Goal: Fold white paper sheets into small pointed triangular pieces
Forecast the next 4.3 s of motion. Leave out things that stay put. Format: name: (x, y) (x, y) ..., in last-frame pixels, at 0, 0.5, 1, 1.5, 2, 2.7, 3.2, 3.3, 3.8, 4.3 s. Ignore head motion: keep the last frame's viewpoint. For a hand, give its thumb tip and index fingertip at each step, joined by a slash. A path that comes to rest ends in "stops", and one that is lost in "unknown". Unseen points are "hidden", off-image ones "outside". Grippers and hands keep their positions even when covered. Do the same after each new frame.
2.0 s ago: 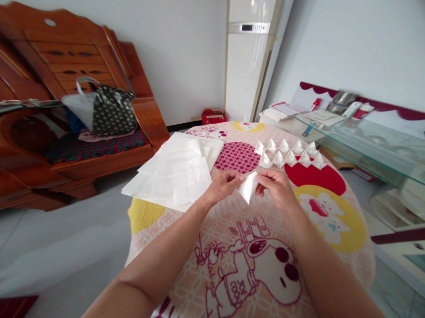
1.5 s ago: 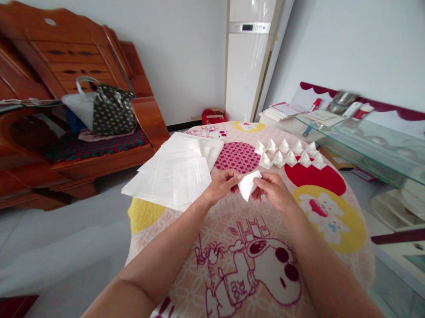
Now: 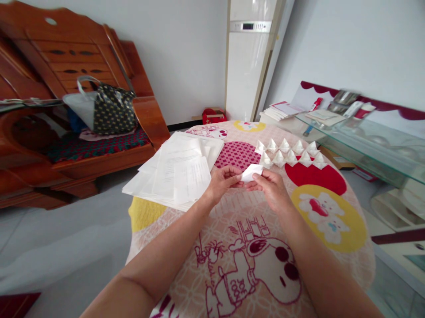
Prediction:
small folded white paper piece: (251, 173) (242, 181) (243, 180) (241, 174) (240, 178) (245, 185) (245, 187) (245, 187) (240, 178) (246, 175)
left hand: (245, 176)/(240, 174) (239, 168)/(245, 170) unknown
right hand: (251, 174)/(249, 175) (245, 189)/(245, 191) (244, 199)/(239, 185) (242, 190)/(236, 182) (242, 187)/(248, 196) (249, 180)/(255, 189) (247, 182)/(252, 189) (247, 182)/(252, 187) (251, 174)/(251, 182) (250, 176)/(251, 183)

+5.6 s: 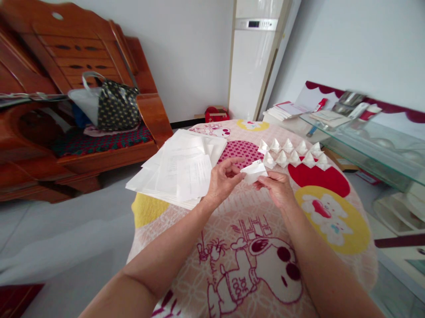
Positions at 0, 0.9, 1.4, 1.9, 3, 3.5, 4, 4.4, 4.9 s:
small folded white paper piece: (254, 171) (253, 175) (253, 175) (253, 175) (242, 177) (247, 183) (241, 176) (238, 174) (247, 174)
left hand: (248, 174)/(245, 162) (247, 184)/(239, 180) (250, 180)/(244, 180) (249, 176)/(240, 181) (241, 166)/(233, 175) (247, 171)/(238, 180) (239, 168)/(234, 171) (232, 168)/(232, 168) (243, 170)/(235, 177)
right hand: (258, 177)/(257, 180) (258, 180)/(258, 182) (259, 178)/(259, 180) (258, 178)/(257, 181) (242, 188)/(244, 195) (243, 185)/(241, 188) (245, 185)/(246, 194) (242, 184)/(243, 177) (253, 175)/(254, 184)

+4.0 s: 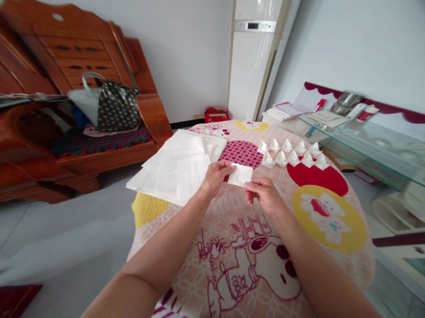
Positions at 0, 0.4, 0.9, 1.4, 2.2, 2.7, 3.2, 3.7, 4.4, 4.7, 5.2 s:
small folded white paper piece: (240, 175) (238, 174) (247, 173) (242, 173) (243, 178) (246, 189) (249, 198) stops
left hand: (239, 168)/(233, 170) (232, 167)/(232, 167) (243, 169)/(235, 176) (240, 167)/(234, 176) (244, 170)/(231, 180) (253, 196)/(252, 202) (245, 205)/(246, 203) (244, 196)/(245, 199) (241, 191)/(239, 195) (239, 190)/(238, 193) (239, 189)/(237, 190)
right hand: (245, 184)/(246, 193) (242, 183)/(242, 176) (252, 175)/(253, 183) (256, 171)/(251, 186) (247, 183)/(249, 189) (261, 178)/(260, 178) (255, 199)/(250, 199) (253, 195)/(251, 200) (256, 193)/(259, 199) (255, 192)/(258, 198) (255, 192)/(257, 196)

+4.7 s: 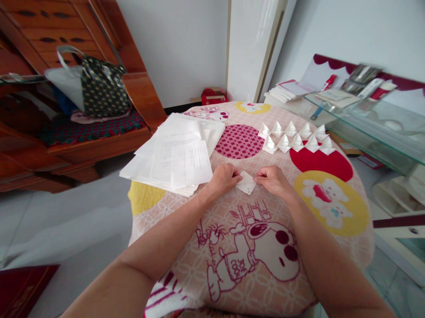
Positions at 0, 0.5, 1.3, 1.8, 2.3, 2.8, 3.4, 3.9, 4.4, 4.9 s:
small folded white paper piece: (246, 183) (247, 182) (248, 183) (248, 183) (248, 182) (247, 169) (248, 170) (249, 171) (255, 171) (246, 180)
left hand: (238, 177)/(237, 180) (238, 175)/(236, 177) (239, 176)/(237, 178) (238, 176)/(237, 178) (237, 175)/(237, 178) (239, 163)/(234, 166) (243, 164)/(235, 167) (245, 166)/(236, 168) (249, 175)/(242, 170) (245, 172)/(240, 176)
right hand: (254, 179)/(258, 184) (254, 178)/(256, 183) (256, 179)/(262, 184) (257, 179)/(260, 184) (254, 178)/(259, 182) (255, 170)/(255, 171) (256, 169)/(256, 174) (259, 167)/(258, 172) (263, 166)/(265, 170) (254, 177)/(258, 185)

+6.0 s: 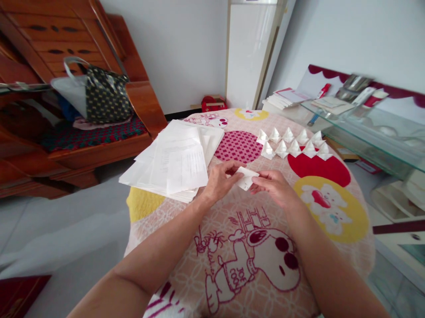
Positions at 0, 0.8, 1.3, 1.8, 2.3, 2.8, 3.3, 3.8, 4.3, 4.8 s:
small folded white paper piece: (246, 178) (247, 179) (246, 179) (246, 180) (241, 191) (240, 197) (238, 198) (237, 189) (241, 182) (241, 183)
left hand: (242, 175)/(245, 168) (245, 175)/(243, 176) (248, 176)/(239, 178) (247, 176)/(239, 179) (242, 186)/(239, 186) (243, 194)/(239, 192) (242, 194)/(238, 192) unknown
right hand: (250, 180)/(248, 182) (246, 180)/(244, 182) (249, 178)/(248, 184) (254, 174)/(251, 176) (252, 191)/(253, 198) (250, 201)/(254, 208) (251, 203)/(255, 207) (251, 181)/(250, 190) (250, 181)/(248, 181) (249, 180)/(248, 183)

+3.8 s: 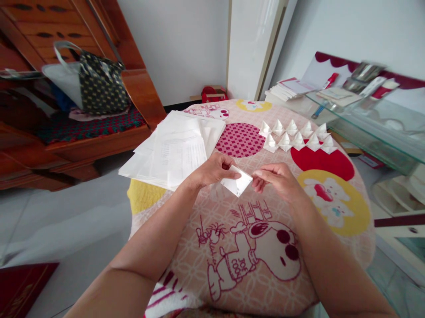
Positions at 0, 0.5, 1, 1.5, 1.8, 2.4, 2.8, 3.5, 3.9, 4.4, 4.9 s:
small folded white paper piece: (238, 182) (243, 175) (243, 176) (245, 178) (244, 176) (244, 180) (245, 182) (244, 189) (244, 189) (242, 184) (242, 185)
right hand: (253, 174)/(252, 183) (252, 174)/(250, 174) (252, 173)/(250, 176) (255, 173)/(255, 178) (251, 174)/(251, 177) (248, 175)/(249, 180) (249, 179)/(250, 186) (251, 185)/(250, 185) (247, 184)/(246, 182) (246, 183)/(243, 182) (244, 182)/(241, 177)

